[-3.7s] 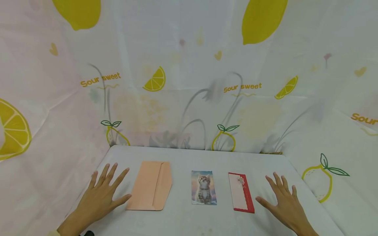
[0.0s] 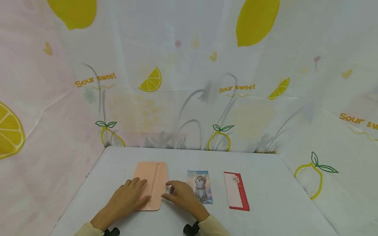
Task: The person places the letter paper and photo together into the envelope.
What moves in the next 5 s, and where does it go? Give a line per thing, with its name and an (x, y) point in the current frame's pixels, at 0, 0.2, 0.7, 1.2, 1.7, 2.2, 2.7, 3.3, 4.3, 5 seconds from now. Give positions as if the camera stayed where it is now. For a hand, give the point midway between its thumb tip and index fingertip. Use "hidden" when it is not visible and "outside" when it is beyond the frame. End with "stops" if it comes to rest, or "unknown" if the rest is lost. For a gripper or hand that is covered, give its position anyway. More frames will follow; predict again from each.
left hand: (145, 189) (146, 190) (149, 190) (152, 190) (152, 192) (150, 186) (153, 190) (150, 190) (153, 192) (153, 191)

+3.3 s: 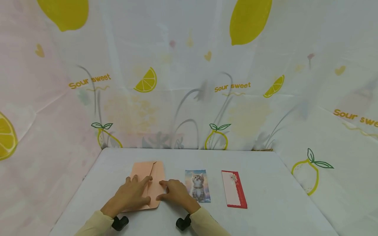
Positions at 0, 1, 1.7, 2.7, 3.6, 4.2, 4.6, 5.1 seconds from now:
right hand: (153, 191) (154, 191) (156, 190) (189, 182) (204, 191) stops

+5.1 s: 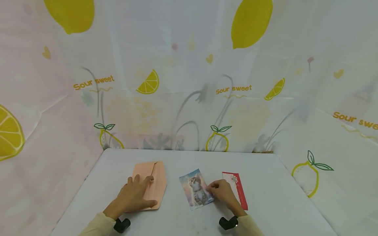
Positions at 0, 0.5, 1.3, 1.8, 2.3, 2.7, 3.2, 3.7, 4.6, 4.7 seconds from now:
kitten photo: (196, 188) (196, 185) (193, 183) (189, 183) (183, 181) (177, 181) (171, 180) (164, 180) (155, 182) (154, 182)
right hand: (204, 190) (204, 187) (200, 185) (196, 184) (190, 183) (184, 183) (178, 182) (171, 183) (159, 185) (158, 186)

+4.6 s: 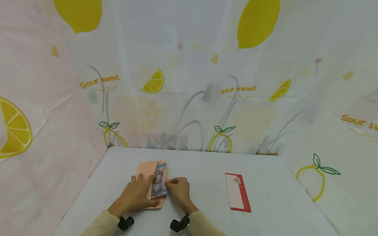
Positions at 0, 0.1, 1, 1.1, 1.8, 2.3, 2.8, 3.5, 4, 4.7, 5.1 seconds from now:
right hand: (162, 185) (161, 185) (154, 188) (153, 188) (152, 187) (172, 184) (196, 187) (226, 191) (240, 198) (241, 204) (241, 205)

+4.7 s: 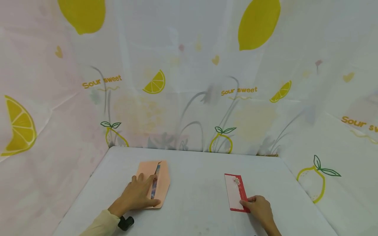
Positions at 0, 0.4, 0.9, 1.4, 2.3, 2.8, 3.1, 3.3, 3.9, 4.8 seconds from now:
red-bordered letter paper: (236, 193) (236, 193) (235, 192) (233, 192) (231, 185) (227, 185) (223, 185) (219, 185) (209, 182) (196, 182)
right hand: (241, 204) (241, 206) (242, 205) (242, 201) (240, 193) (235, 192) (231, 192) (227, 191) (217, 188) (203, 187)

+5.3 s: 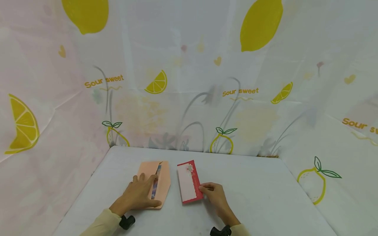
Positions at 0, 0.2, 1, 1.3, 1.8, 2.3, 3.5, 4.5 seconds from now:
red-bordered letter paper: (190, 182) (186, 182) (176, 180) (171, 181) (163, 180) (160, 181) stops
right hand: (196, 187) (193, 187) (182, 185) (178, 186) (169, 186) (164, 188) (154, 191) (156, 188)

